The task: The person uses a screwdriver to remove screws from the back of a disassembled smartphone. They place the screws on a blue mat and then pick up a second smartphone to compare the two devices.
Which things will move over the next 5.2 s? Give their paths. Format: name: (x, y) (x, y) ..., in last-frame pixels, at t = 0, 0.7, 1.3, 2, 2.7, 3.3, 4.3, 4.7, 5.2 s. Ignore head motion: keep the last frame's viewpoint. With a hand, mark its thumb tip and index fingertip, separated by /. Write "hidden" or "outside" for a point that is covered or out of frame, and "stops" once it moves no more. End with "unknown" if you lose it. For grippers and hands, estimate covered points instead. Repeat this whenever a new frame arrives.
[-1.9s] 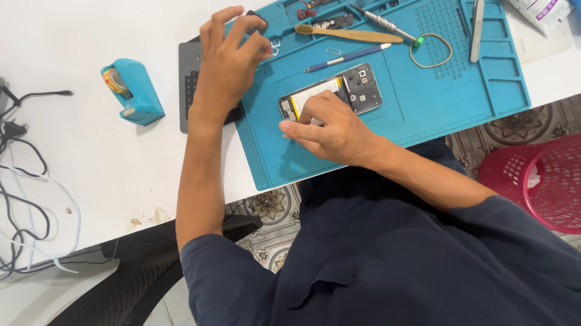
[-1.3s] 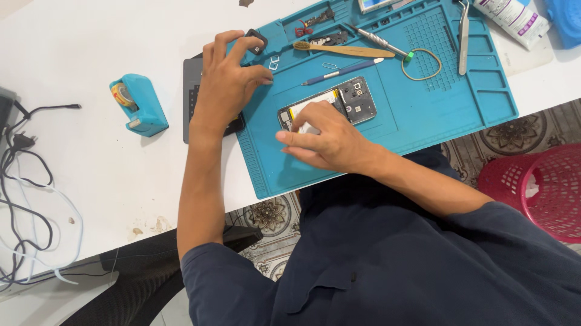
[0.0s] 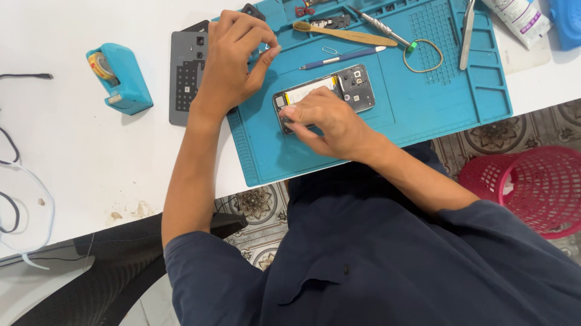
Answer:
dark grey precision screwdriver: (285, 116) (290, 111) (290, 114) (353, 84) (350, 82) (354, 80) (377, 49) (367, 51) (366, 50)
left hand: (276, 51)/(273, 49) (276, 54)/(272, 56) (277, 56)/(274, 56) (306, 72)/(310, 78) (306, 72)/(309, 78) (306, 73)/(309, 80) (321, 93)/(324, 61) (318, 97)/(318, 78) (318, 98)/(318, 80)
right hand: (291, 127)/(286, 109) (292, 120)/(287, 99) (288, 126)/(289, 100) (340, 92)/(389, 73) (339, 90)/(386, 71) (341, 88)/(390, 71) (364, 57)/(391, 32) (356, 58)/(375, 32) (356, 56)/(374, 30)

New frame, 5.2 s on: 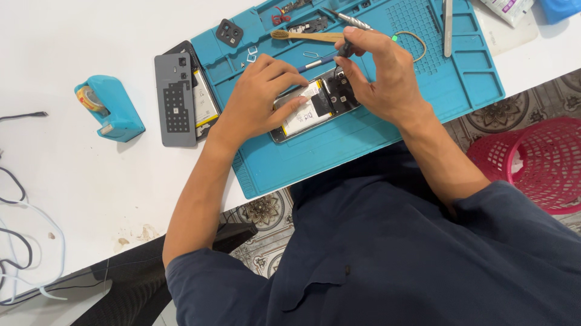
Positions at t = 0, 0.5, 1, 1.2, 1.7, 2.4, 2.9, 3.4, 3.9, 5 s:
dark grey precision screwdriver: (345, 51) (341, 50) (343, 53) (341, 55) (344, 51) (343, 55) (343, 56) (344, 57) (365, 44) (384, 40)
square camera lens cover: (230, 33) (230, 33) (230, 33) (230, 33) (230, 33) (262, 59) (290, 81) (304, 93) (314, 85) (346, 75)
left hand: (305, 103)/(303, 85) (306, 103)/(304, 86) (305, 103)/(303, 86) (305, 103)/(303, 85) (242, 52)/(237, 19) (263, 56)/(260, 37) (283, 74)/(281, 64) (314, 112)/(300, 75) (313, 105)/(317, 68) (348, 93)/(332, 63)
right hand: (337, 57)/(349, 31) (340, 60)/(345, 37) (337, 63)/(345, 38) (336, 63)/(345, 41) (341, 58)/(347, 38) (337, 64)/(346, 41) (335, 64)/(347, 42) (333, 63)/(349, 40) (348, 50)/(380, 25) (362, 46)/(402, 19)

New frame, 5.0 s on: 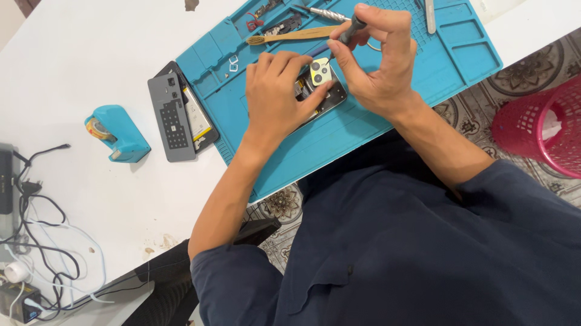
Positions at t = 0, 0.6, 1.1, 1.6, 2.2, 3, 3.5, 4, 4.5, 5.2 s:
dark grey precision screwdriver: (350, 32) (347, 36) (347, 34) (341, 36) (337, 41) (343, 35) (328, 67) (316, 85) (305, 96) (344, 46)
opened smartphone with silver frame: (305, 98) (305, 98) (305, 98) (305, 98) (305, 98) (305, 98) (305, 98) (305, 98) (305, 98) (297, 107)
square camera lens cover: (320, 72) (313, 82) (318, 78) (316, 78) (317, 78) (319, 79) (311, 85) (307, 87) (310, 85) (313, 82)
left hand: (329, 86)/(309, 60) (320, 94)/(314, 66) (320, 92)/(314, 69) (320, 89)/(309, 70) (320, 91)/(310, 75) (309, 84)/(307, 73) (296, 92)/(305, 75) (296, 92)/(304, 77) (298, 92)/(302, 74) (320, 121)/(304, 76)
right hand: (332, 40)/(361, 9) (333, 40)/(360, 13) (334, 40)/(361, 13) (327, 44)/(349, 21) (323, 47)/(341, 24) (329, 45)/(346, 19) (317, 74)/(328, 49) (311, 96)/(307, 83) (309, 96)/(292, 95) (334, 49)/(368, 27)

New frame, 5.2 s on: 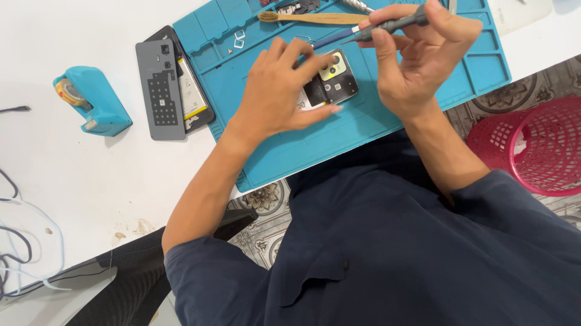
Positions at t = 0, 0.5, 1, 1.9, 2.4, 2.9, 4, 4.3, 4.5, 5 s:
dark grey precision screwdriver: (386, 26) outside (463, 2) (457, 6) (454, 8) (458, 7) (438, 10) (418, 28) (413, 32) (409, 31)
opened smartphone with silver frame: (310, 91) (306, 85) (260, 119) (254, 100) stops
square camera lens cover: (332, 66) (322, 55) (241, 90) (232, 71) stops
dark phone back cover: (161, 90) (161, 90) (161, 90) (173, 70) (309, 86) (388, 27) stops
opened smartphone with black frame: (188, 81) (188, 81) (188, 81) (188, 81) (188, 81) (183, 71) (293, 75) (301, 79) stops
left hand: (335, 107)/(328, 57) (333, 96)/(314, 45) (282, 92)/(235, 89) (184, 87)/(157, 83) (274, 109)/(250, 84) (211, 73)/(170, 86) (304, 71)/(306, 59) (315, 73)/(319, 54) (308, 73)/(324, 54) (303, 73)/(323, 53)
right hand: (371, 30)/(421, 7) outside (442, 7)/outside (436, 7)/outside (435, 11)/outside (437, 9)/outside (412, 17)/outside (394, 34)/(424, 7) (390, 36)/(413, 8) (384, 42)/(413, 9)

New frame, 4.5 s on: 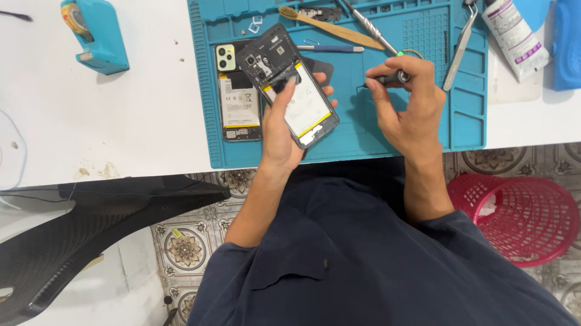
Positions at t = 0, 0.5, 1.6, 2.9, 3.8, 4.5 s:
dark grey precision screwdriver: (389, 81) (386, 78) (383, 79) (384, 77) (385, 74) (359, 86)
opened smartphone with black frame: (289, 86) (288, 86) (301, 89) (301, 92) (301, 94) (278, 100)
left hand: (288, 84)/(311, 71) (285, 82)/(311, 70) (314, 90)/(324, 76) (269, 81)/(318, 79) (289, 80)/(305, 81) (221, 87)/(271, 65)
right hand: (370, 77)/(391, 60) (365, 80)/(392, 61) (359, 86)/(390, 55) (359, 89)/(392, 54) (358, 86)/(392, 51) (348, 93)/(370, 38)

